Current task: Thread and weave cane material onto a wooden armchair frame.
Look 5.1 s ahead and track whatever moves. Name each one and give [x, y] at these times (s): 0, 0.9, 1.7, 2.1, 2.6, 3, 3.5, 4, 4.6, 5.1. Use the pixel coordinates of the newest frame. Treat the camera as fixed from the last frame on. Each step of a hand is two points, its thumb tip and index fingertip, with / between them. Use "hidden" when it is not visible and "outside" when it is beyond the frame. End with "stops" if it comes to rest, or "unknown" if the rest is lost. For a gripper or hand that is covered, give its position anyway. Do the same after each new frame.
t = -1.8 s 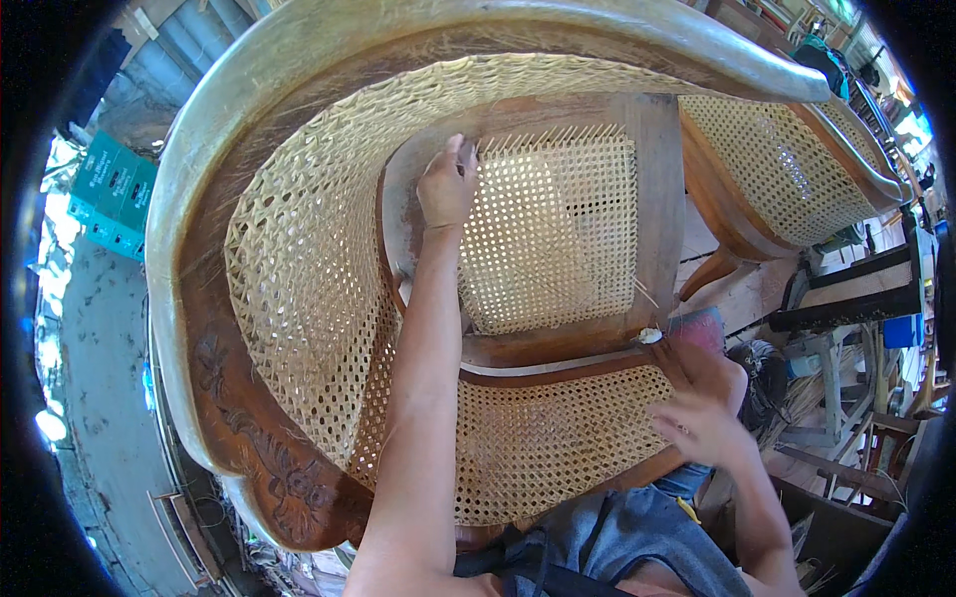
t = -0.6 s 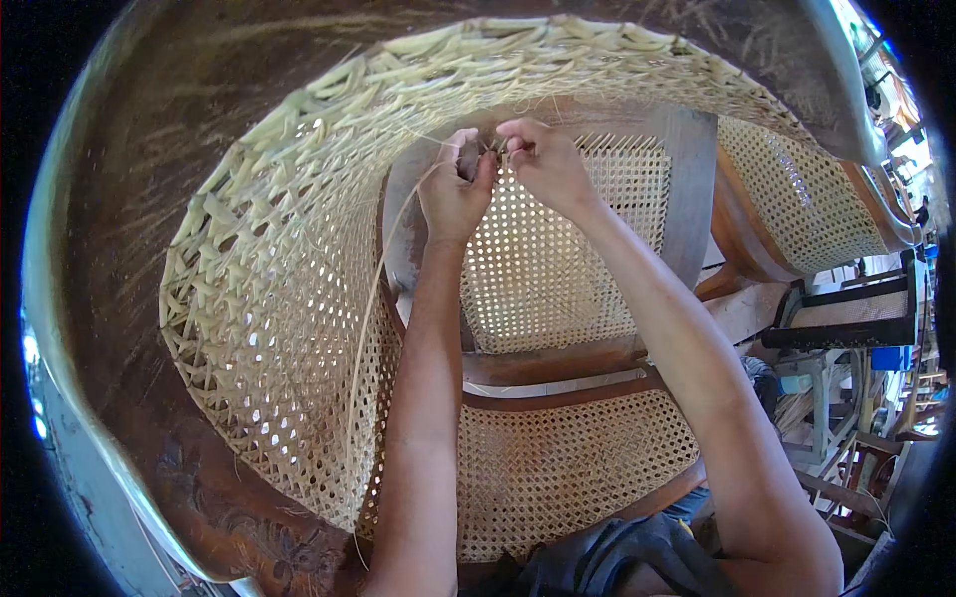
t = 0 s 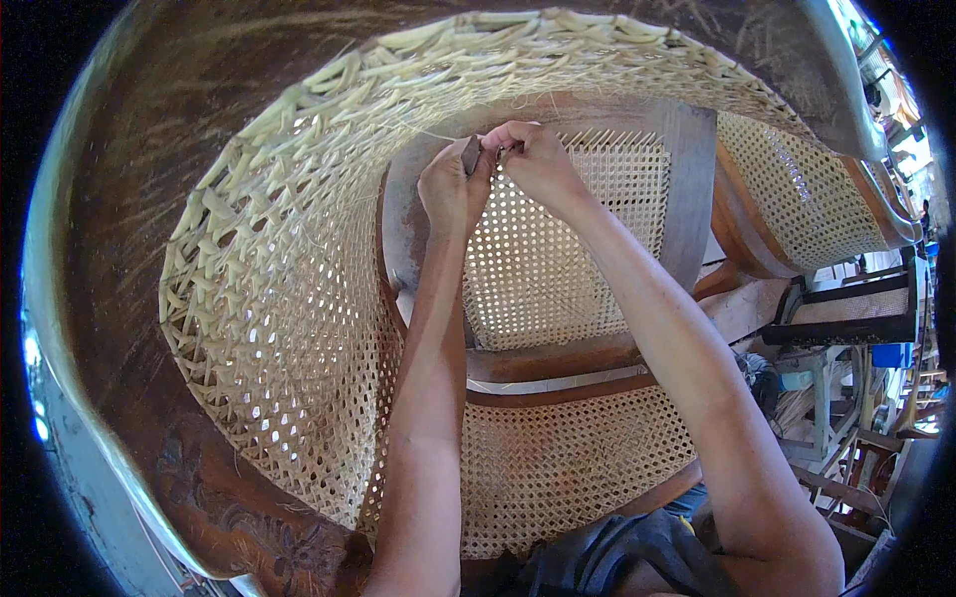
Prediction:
small metal knife with a pale blue handle: [471, 155] [459, 179] [462, 175] [469, 169] [460, 169] [437, 192] [560, 301] [643, 330] [589, 243] [526, 256]
long thin cane strand: [445, 139] [397, 300] [398, 302] [426, 321] [394, 311] [331, 305] [407, 299] [442, 341] [412, 294] [303, 326]
left hand: [495, 148]/[485, 138] [480, 162]/[472, 161] [482, 161]/[473, 159] [487, 156]/[478, 148] [483, 158]/[475, 156] [460, 171]/[450, 178] [543, 267]/[572, 257] [565, 297]/[599, 269] [540, 240]/[542, 235] [480, 136]/[475, 139]
right hand: [499, 158]/[485, 147] [488, 162]/[487, 153] [501, 165]/[494, 153] [515, 172]/[496, 153] [505, 166]/[490, 145] [502, 179]/[483, 154] [566, 316]/[568, 276] [617, 344]/[600, 347] [567, 245]/[560, 242] [504, 202]/[504, 223]

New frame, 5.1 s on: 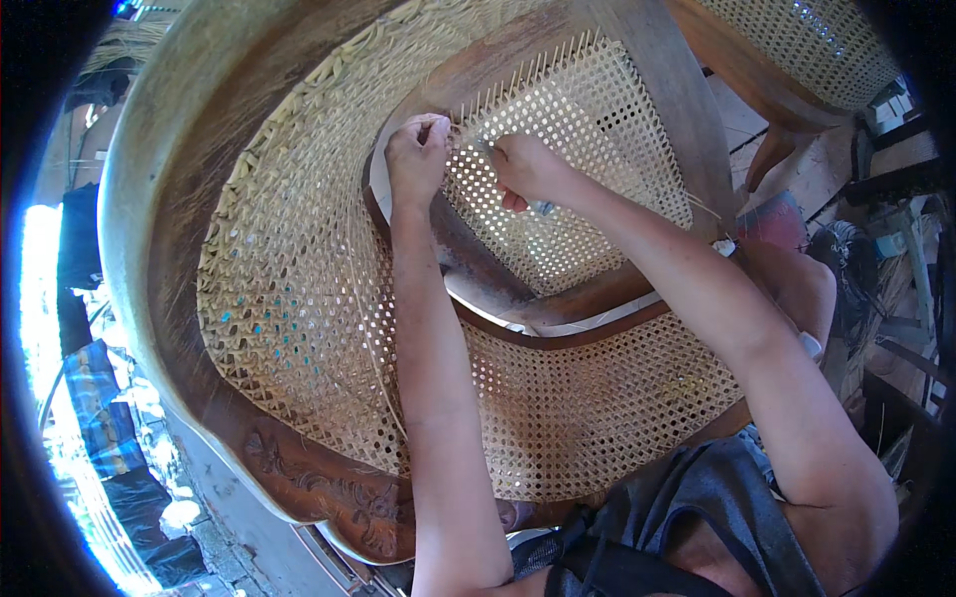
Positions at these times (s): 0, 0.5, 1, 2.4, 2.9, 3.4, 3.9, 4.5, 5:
small metal knife with a pale blue handle: [535, 201] [524, 195] [507, 182] [510, 182] [582, 213] [597, 212] [610, 222] [514, 192] [519, 183]
long thin cane strand: [367, 336] [369, 337] [372, 305] [367, 356] [363, 285] [385, 345] [370, 286] [444, 121] [393, 113]
left hand: [440, 120]/[441, 122] [447, 120]/[444, 122] [451, 122]/[450, 121] [459, 113]/[447, 113] [438, 139]/[438, 137] [483, 124]/[473, 110] [473, 131]/[468, 126] [457, 122]/[448, 118] [456, 121]/[452, 115]
right hand: [491, 164]/[501, 181] [485, 153]/[490, 170] [475, 152]/[482, 171] [476, 145]/[480, 167] [522, 152]/[546, 168] [550, 155]/[562, 157] [556, 171]/[572, 184] [487, 150]/[491, 172] [483, 148]/[489, 168]

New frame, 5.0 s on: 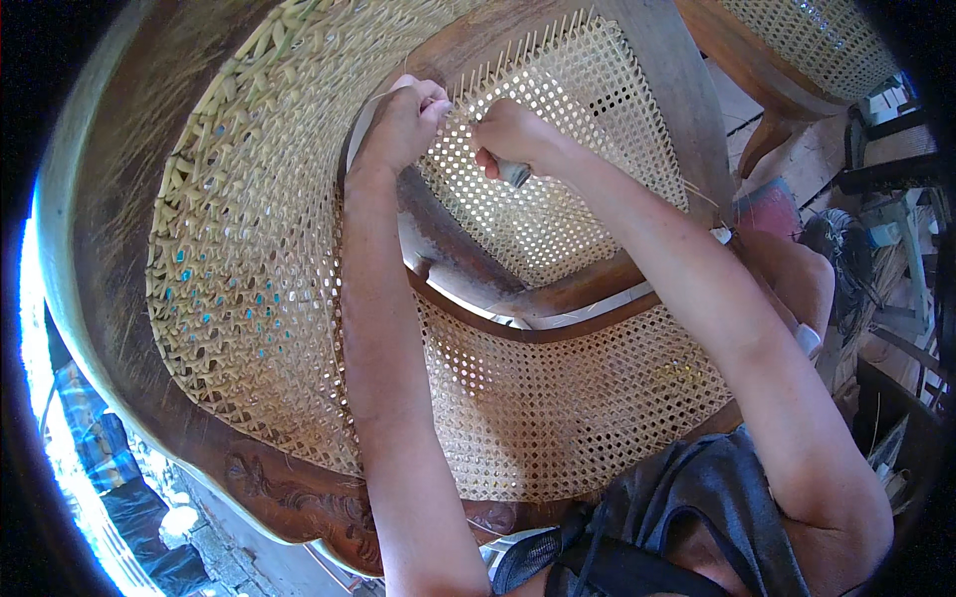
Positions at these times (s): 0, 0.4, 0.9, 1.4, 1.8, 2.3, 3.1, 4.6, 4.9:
small metal knife with a pale blue handle: [509, 169] [521, 173] [606, 212] [605, 155] hidden hidden [695, 178] [531, 183] [522, 188]
long thin cane strand: [373, 97] [390, 97] [495, 125] [442, 116] [489, 123] [549, 125] [372, 126] [437, 101] [450, 96]
left hand: [441, 104]/[437, 98] [453, 115]/[454, 104] [433, 99]/[418, 86] [407, 119]/[390, 124] [410, 113]/[396, 117] [428, 113]/[410, 117] [651, 165]/[646, 154] [453, 104]/[442, 101] [455, 100]/[449, 96]
right hand: [470, 132]/[477, 153] [475, 124]/[490, 149] [561, 147]/[570, 176] [521, 139]/[525, 135] [593, 145]/[590, 142] [667, 163]/[668, 159] [683, 176]/[687, 176] [498, 138]/[505, 160] [492, 135]/[500, 161]

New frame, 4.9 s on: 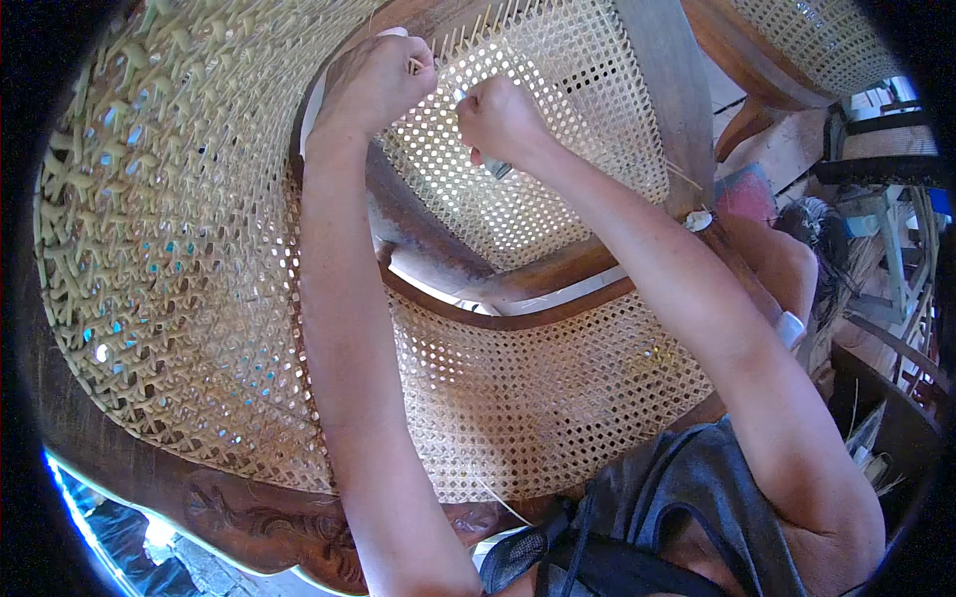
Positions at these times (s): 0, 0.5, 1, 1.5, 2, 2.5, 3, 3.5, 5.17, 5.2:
small metal knife with a pale blue handle: [494, 164] [503, 153] [505, 148] [514, 152] [623, 208] [522, 173] [512, 161] [618, 201] stops
long thin cane strand: [418, 64] [423, 62] [426, 63] [427, 57] [372, 78] [428, 73] [455, 86] [508, 95] [350, 94] [346, 94]
left hand: [424, 68]/[418, 64] [426, 66]/[421, 60] [427, 67]/[424, 61] [420, 34]/[430, 37] [504, 107]/[502, 97] [443, 78]/[434, 72] [443, 76]/[441, 70] [439, 84]/[443, 71] [461, 96]/[461, 82] [455, 96]/[455, 80]
right hand: [463, 107]/[471, 135] [466, 106]/[469, 129] [469, 107]/[470, 132] [459, 89]/[470, 117] [547, 117]/[561, 139] [481, 115]/[495, 136] [477, 112]/[482, 130] [560, 124]/[581, 145] [541, 119]/[567, 138] [559, 125]/[585, 142]

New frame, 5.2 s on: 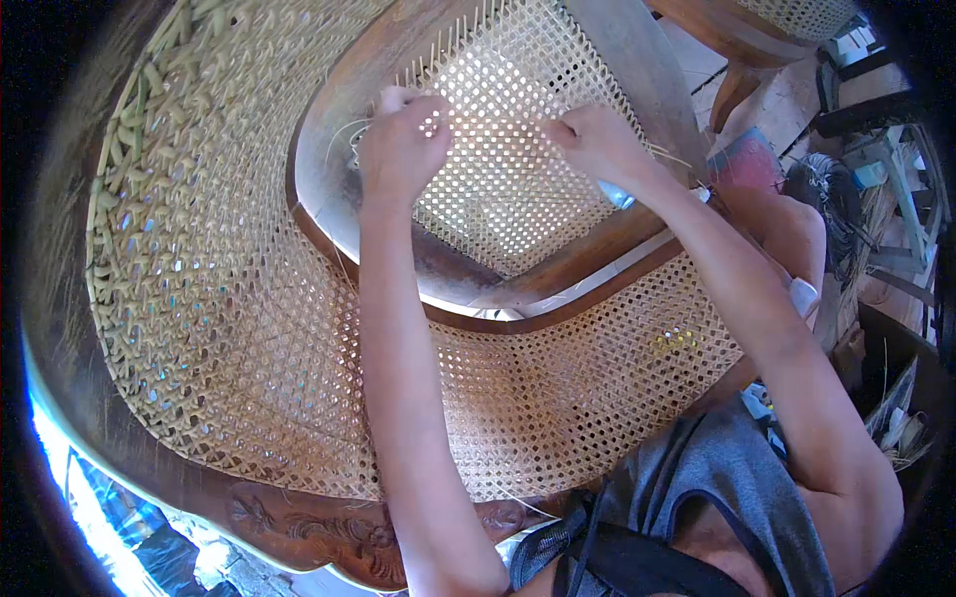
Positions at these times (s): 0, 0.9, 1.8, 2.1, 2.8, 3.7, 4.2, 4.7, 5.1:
small metal knife with a pale blue handle: [612, 193] [479, 137] [702, 175] [605, 189] [521, 178] [616, 194] [559, 180] [536, 179] [581, 188]
long thin cane strand: [335, 137] [343, 131] [334, 135] [319, 249] [335, 135] [334, 136] [336, 134] [332, 135] [339, 133]
left hand: [437, 120]/[434, 104] [412, 123]/[410, 111] [627, 142]/[627, 138] [452, 87]/[449, 82] [453, 112]/[446, 116] [459, 117]/[455, 112] [477, 108]/[468, 110] [468, 101]/[462, 99] [475, 125]/[474, 112]
right hand: [542, 127]/[573, 139] [465, 160]/[460, 142] [678, 113]/[661, 115] [544, 163]/[570, 173] [491, 128]/[498, 147] [544, 133]/[572, 157] [513, 132]/[529, 157] [504, 134]/[508, 148] [521, 130]/[542, 147]

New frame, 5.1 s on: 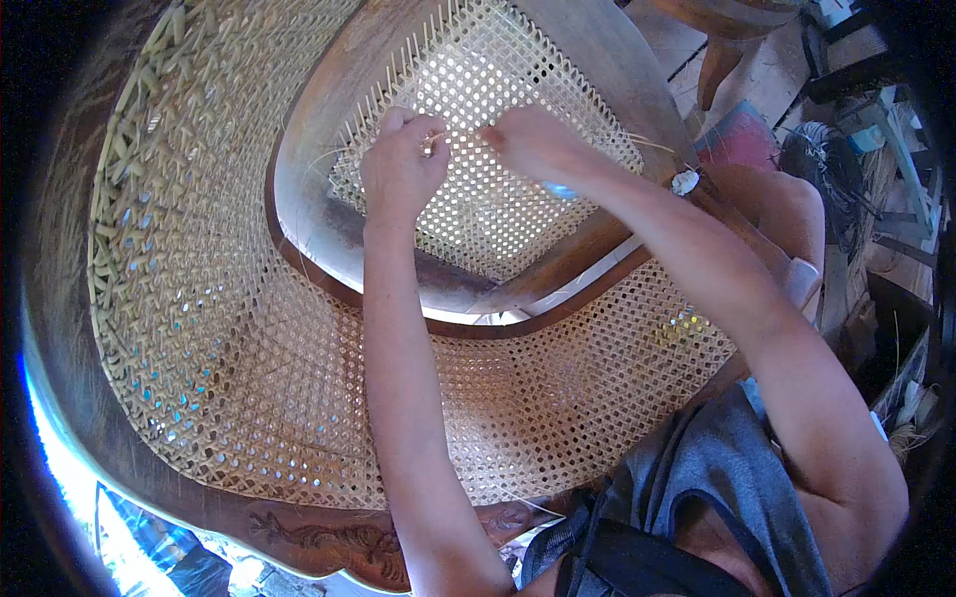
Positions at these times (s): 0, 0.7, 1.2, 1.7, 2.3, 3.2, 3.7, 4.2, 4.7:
small metal knife with a pale blue handle: [557, 190] [544, 186] [527, 182] [633, 189] [564, 127] [733, 200] [738, 374] [716, 349] [691, 323]
left hand: [441, 142]/[438, 128] [449, 129]/[441, 127] [456, 132]/[456, 125] [446, 136]/[446, 126] [416, 139]/[408, 126] unknown
right hand: [489, 138]/[514, 152] [487, 146]/[507, 165] [472, 139]/[488, 160] [567, 122]/[581, 135] [528, 142]/[532, 135] [699, 138]/[687, 138] [708, 318]/[698, 328] [683, 339]/[694, 348] [683, 342]/[695, 338]

